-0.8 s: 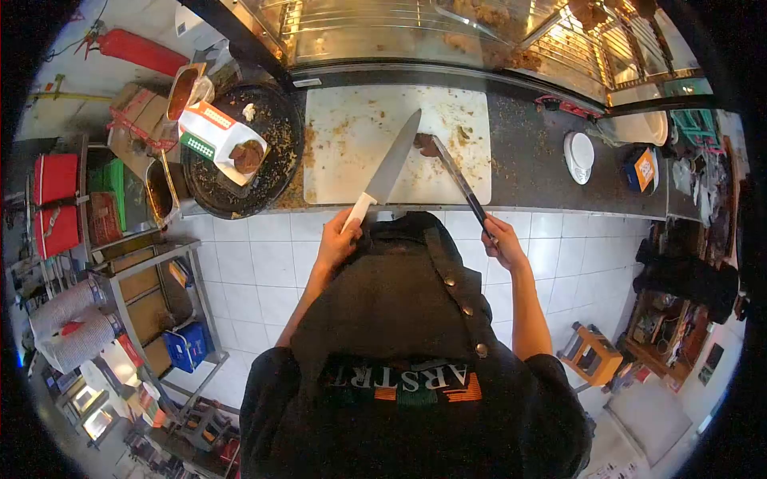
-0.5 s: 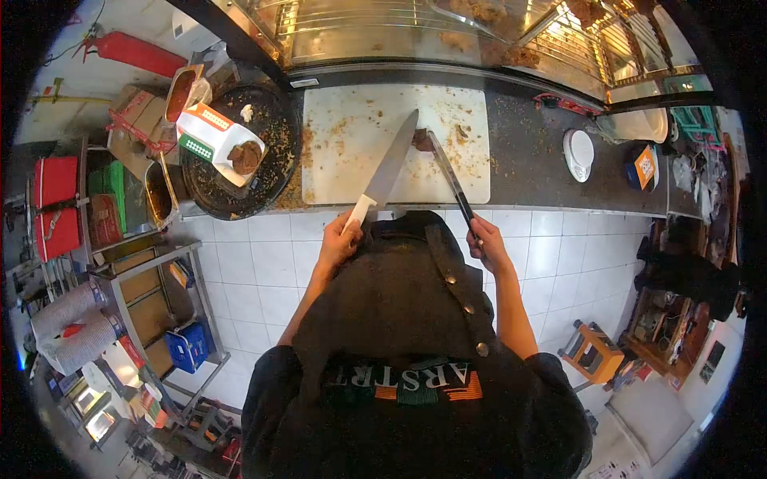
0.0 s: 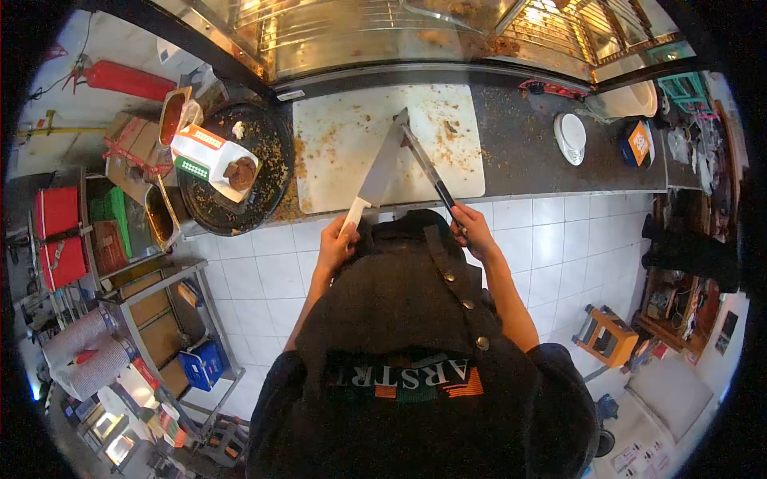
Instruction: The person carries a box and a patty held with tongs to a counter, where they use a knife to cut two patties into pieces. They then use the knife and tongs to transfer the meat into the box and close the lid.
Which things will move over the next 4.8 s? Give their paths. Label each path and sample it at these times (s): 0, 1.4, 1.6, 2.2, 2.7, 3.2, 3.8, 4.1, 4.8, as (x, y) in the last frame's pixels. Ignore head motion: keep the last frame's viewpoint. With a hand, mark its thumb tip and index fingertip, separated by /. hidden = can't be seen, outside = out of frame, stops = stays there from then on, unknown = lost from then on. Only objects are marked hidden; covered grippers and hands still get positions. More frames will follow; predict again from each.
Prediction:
white-handled knife: (376, 177) (370, 157) (370, 158) (357, 160) (363, 151) stops
metal tongs with black grips: (431, 175) (452, 180) (436, 169) (330, 166) (388, 146) (380, 138) stops
white, orange and green takeaway box: (217, 162) (217, 162) (217, 162) (217, 162) (217, 162) (217, 162) (215, 165) (222, 175) (220, 183)
brown piece of patty: (403, 132) (400, 122) (401, 120) (278, 137) (238, 174) hidden hidden hidden hidden
left hand: (352, 223)/(357, 216) (347, 205)/(347, 192) (348, 206)/(351, 197) (341, 211)/(342, 202) (346, 207)/(337, 187) (201, 201)/(197, 205) (211, 173)/(201, 172) (219, 179)/(207, 172) (200, 199)/(202, 186)
right hand: (453, 210)/(447, 203) (475, 214)/(466, 211) (461, 203)/(453, 202) (370, 191)/(365, 182) (411, 181)/(416, 157) (417, 166)/(427, 141) (319, 183)/(312, 154) (220, 170)/(215, 129) (228, 158)/(219, 143)

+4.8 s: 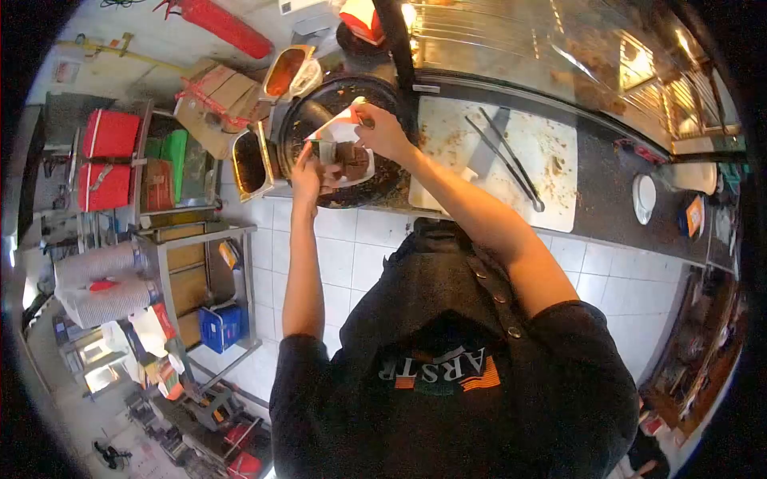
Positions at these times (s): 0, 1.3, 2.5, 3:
white, orange and green takeaway box: (343, 150) (355, 171) (382, 150) (532, 201)
left hand: (314, 159)/(316, 147) (334, 183)/(338, 190) (373, 161)/(367, 166) (526, 206)/(513, 206)
right hand: (359, 127)/(353, 110) (348, 150)/(358, 151) (395, 142)/(389, 141) (552, 206)/(541, 201)

